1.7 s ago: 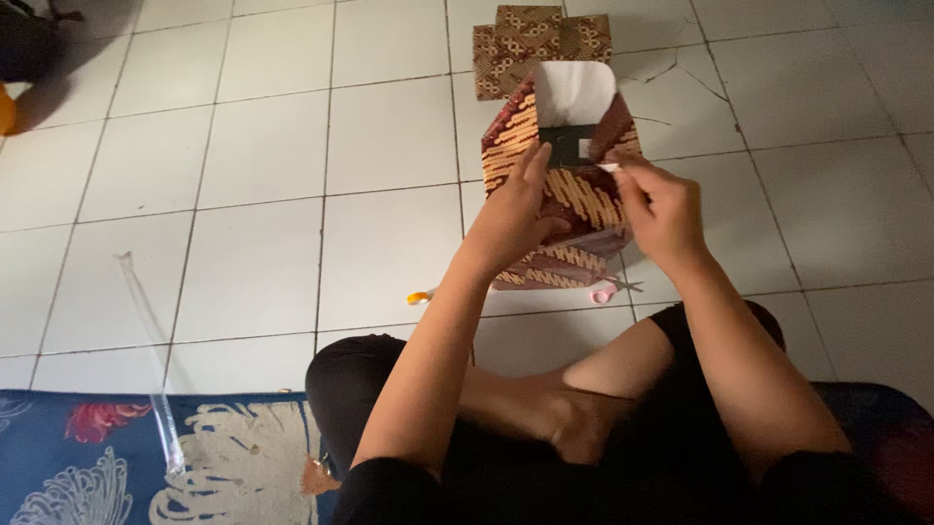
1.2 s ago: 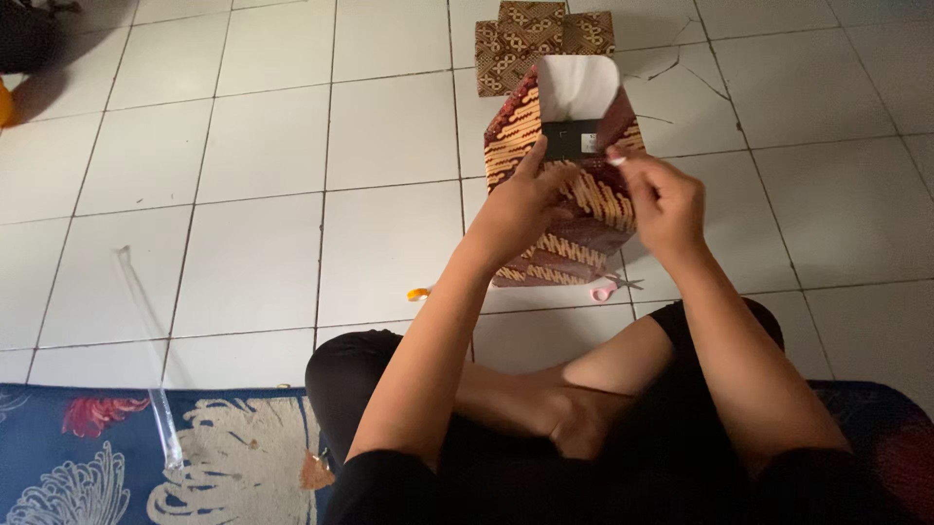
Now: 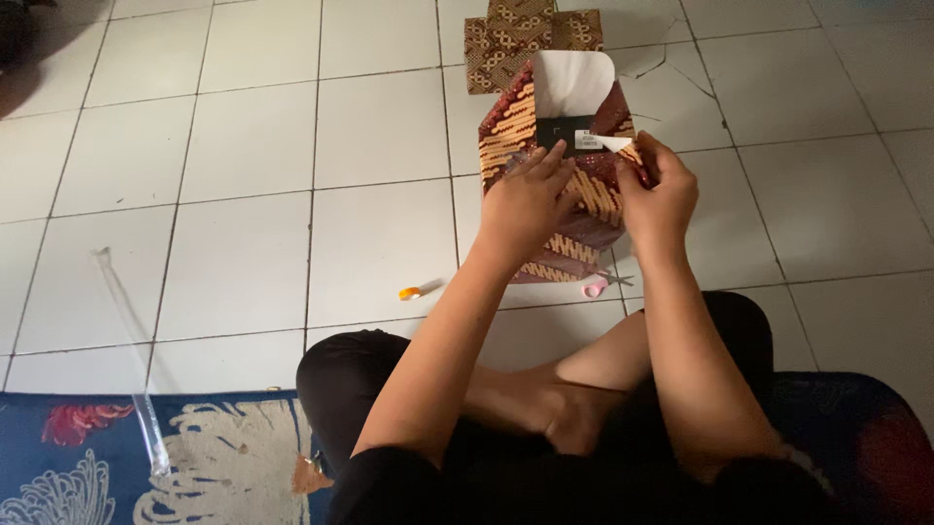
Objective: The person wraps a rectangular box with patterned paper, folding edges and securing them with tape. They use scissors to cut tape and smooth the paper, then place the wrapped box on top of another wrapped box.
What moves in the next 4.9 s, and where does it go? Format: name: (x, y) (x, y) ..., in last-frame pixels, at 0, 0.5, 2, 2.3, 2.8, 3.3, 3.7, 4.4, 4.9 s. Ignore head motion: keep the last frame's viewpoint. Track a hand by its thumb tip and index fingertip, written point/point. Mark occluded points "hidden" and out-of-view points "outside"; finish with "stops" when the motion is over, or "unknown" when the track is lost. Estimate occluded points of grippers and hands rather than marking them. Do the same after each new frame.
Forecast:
left hand: (573, 192)/(568, 160) (581, 204)/(594, 165) (581, 198)/(615, 141) (577, 209)/(619, 148) (579, 213)/(621, 150) (584, 209)/(625, 153) (580, 210)/(622, 154) (592, 214)/(618, 155) (576, 210)/(613, 158)
right hand: (622, 159)/(641, 132) (619, 157)/(640, 159) (636, 172)/(644, 152) (633, 157)/(648, 153) (642, 141)/(655, 145) (657, 142)/(648, 116) (661, 150)/(670, 156) (643, 141)/(661, 114) (629, 172)/(625, 145)

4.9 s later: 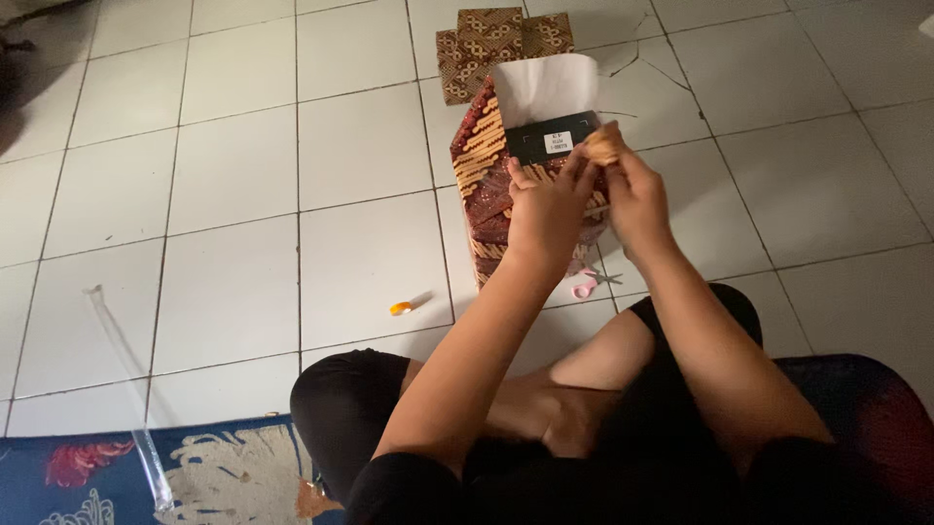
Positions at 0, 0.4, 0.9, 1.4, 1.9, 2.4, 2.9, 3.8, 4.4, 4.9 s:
box in maroon and gold patterned wrapping paper: (534, 174) (532, 171) (535, 173) (538, 175) (541, 180) (540, 183) (541, 197) stops
left hand: (559, 207)/(591, 153) (566, 200)/(567, 170) (556, 196)/(526, 152) (544, 190)/(494, 130) (539, 198)/(514, 169) (495, 173)/(466, 83) (506, 184)/(495, 139) (521, 206)/(499, 193) (504, 196)/(489, 189) (512, 223)/(508, 180)
right hand: (609, 166)/(603, 139) (603, 177)/(577, 146) (594, 189)/(572, 165) (580, 168)/(576, 159) (565, 168)/(604, 59) (560, 173)/(583, 83) (566, 177)/(563, 122) (580, 190)/(580, 181) (591, 210)/(589, 182) (588, 214)/(565, 182)

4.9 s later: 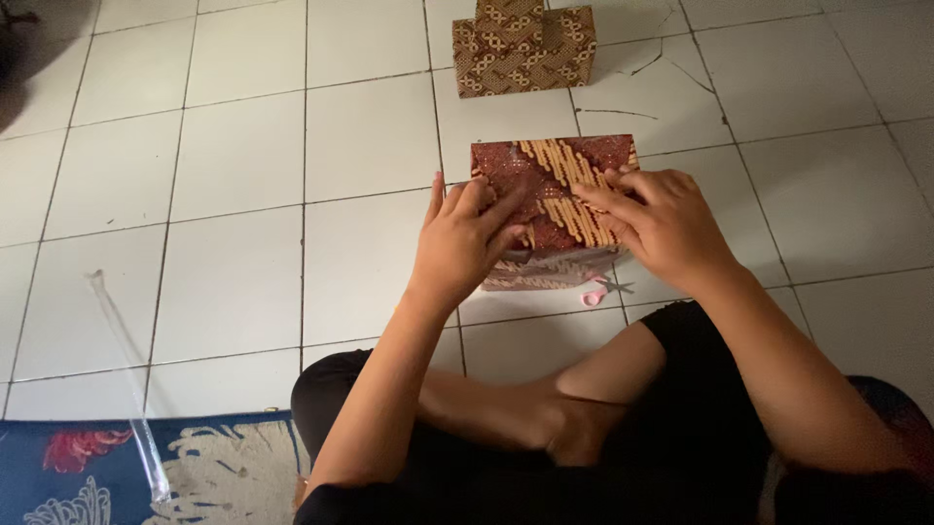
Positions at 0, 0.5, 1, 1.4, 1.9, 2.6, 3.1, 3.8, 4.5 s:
box in maroon and gold patterned wrapping paper: (556, 209) (555, 208) (557, 206) (559, 209) (561, 207) (548, 192) (544, 188) (562, 205) (549, 214)
small yellow tape roll: (400, 318) (400, 318) (400, 318) (400, 318) (400, 318) (416, 296) (415, 270) (411, 184) (543, 173)
left hand: (522, 231)/(519, 186) (567, 261)/(548, 174) (555, 221)/(574, 167) (559, 217)/(558, 177) (541, 238)/(466, 155) (416, 297)/(404, 279) (419, 296)/(414, 304) (434, 181)/(438, 170) (564, 171)/(570, 166)
right hand: (602, 223)/(579, 189) (594, 231)/(592, 180) (602, 214)/(624, 169) (574, 191)/(571, 155) (547, 253)/(526, 195) (550, 243)/(528, 184) (544, 241)/(521, 185) (548, 251)/(527, 194) (574, 216)/(590, 182)

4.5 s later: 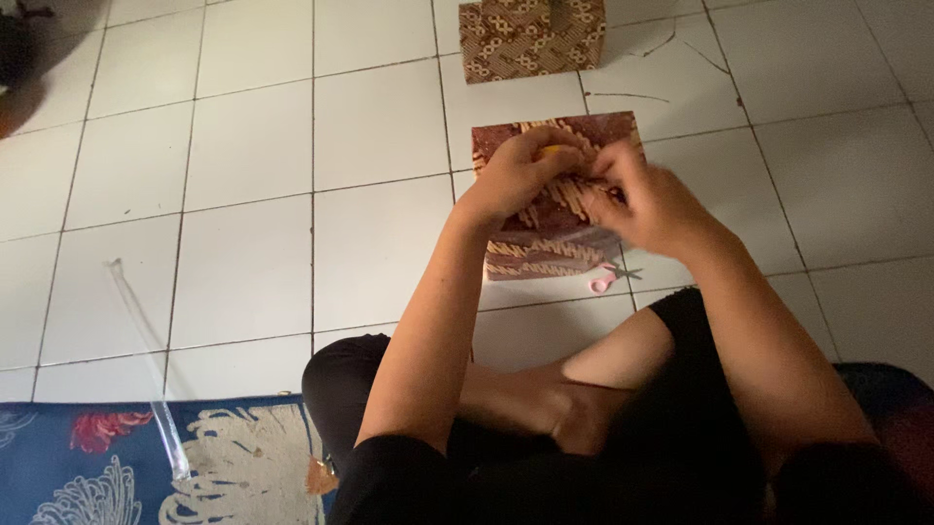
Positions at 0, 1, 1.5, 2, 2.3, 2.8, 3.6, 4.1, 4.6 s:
small yellow tape roll: (552, 152) (563, 148) (563, 155) (564, 166) (569, 164) (571, 169) (573, 165) (551, 155) (518, 153)
left hand: (573, 151)/(579, 147) (581, 150)/(582, 137) (576, 158)/(567, 151) (584, 177)/(562, 163) (585, 177)/(556, 166) (584, 191)/(561, 144) (585, 181)/(556, 169) (559, 163)/(540, 152) (513, 155)/(513, 145)
right hand: (582, 195)/(598, 162) (605, 140)/(602, 149) (618, 144)/(619, 156) (626, 167)/(631, 170) (624, 172)/(630, 170) (624, 177)/(634, 170) (620, 195)/(599, 178) stops

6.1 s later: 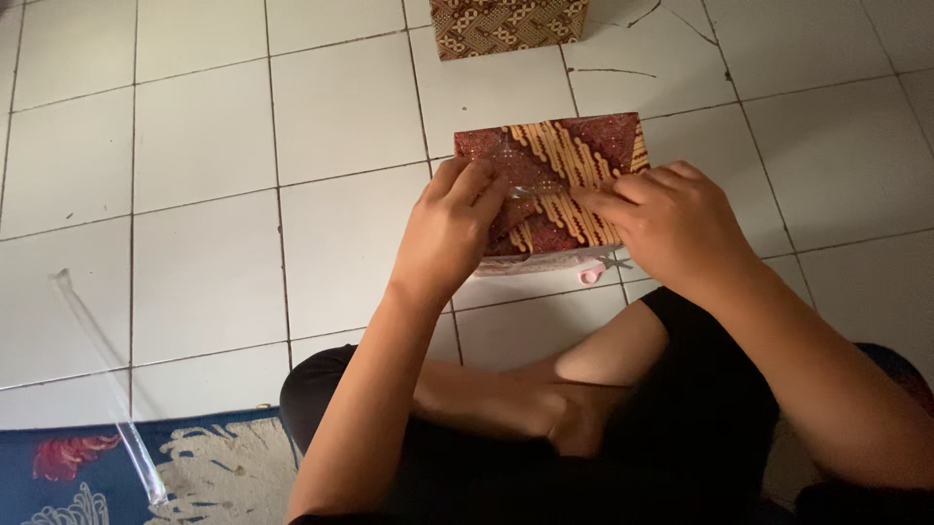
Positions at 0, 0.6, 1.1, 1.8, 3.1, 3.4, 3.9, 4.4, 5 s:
box in maroon and gold patterned wrapping paper: (549, 193) (553, 192) (555, 194) (557, 198) (554, 200) (554, 203) (550, 203) (552, 204) (563, 208)
small yellow tape roll: hidden hidden hidden (473, 184) (457, 186) (455, 187) (439, 181) (448, 180) (459, 179)
left hand: (494, 207)/(500, 180) (493, 217)/(495, 211) (495, 227)/(493, 206) (502, 219)/(500, 168) (463, 211)/(479, 158) (455, 212)/(473, 160) (494, 212)/(464, 147) (457, 203)/(459, 140) (440, 185)/(463, 150)
right hand: (619, 208)/(583, 191) (609, 209)/(586, 190) (605, 223)/(584, 193) (591, 221)/(541, 198) (576, 229)/(498, 203) (573, 219)/(492, 202) (579, 222)/(519, 187) (563, 233)/(529, 216) (638, 194)/(635, 176)

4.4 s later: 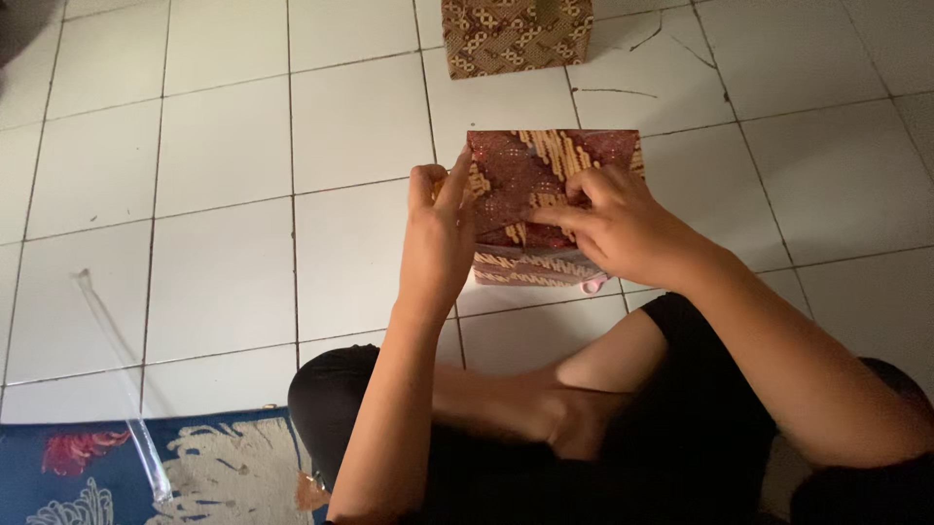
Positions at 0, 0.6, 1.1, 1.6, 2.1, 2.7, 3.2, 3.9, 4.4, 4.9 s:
small yellow tape roll: (456, 182) (466, 181) (473, 186) (468, 181) (469, 182) (467, 176) (472, 181) (477, 182) (474, 180) (450, 196)
small pink-handled scissors: (597, 283) (597, 283) (597, 283) (606, 283) (615, 283) (639, 266) (664, 247) (501, 292) (500, 281) (676, 329)
left hand: (464, 204)/(467, 144) (448, 186)/(471, 153) (461, 186)/(471, 166) (459, 188)/(460, 171) (459, 179)/(459, 173) (461, 179)/(456, 174) (470, 184)/(466, 176) (469, 184)/(465, 173) (471, 183)/(465, 175) (438, 193)/(446, 190)
right hand: (566, 235)/(532, 218) (637, 199)/(634, 182) (591, 288)/(629, 267) (605, 282)/(632, 271) (609, 266)/(636, 242) (600, 267)/(605, 270) (670, 232)/(665, 239) (521, 231)/(490, 258) (521, 227)/(497, 256) (631, 270)/(637, 257)

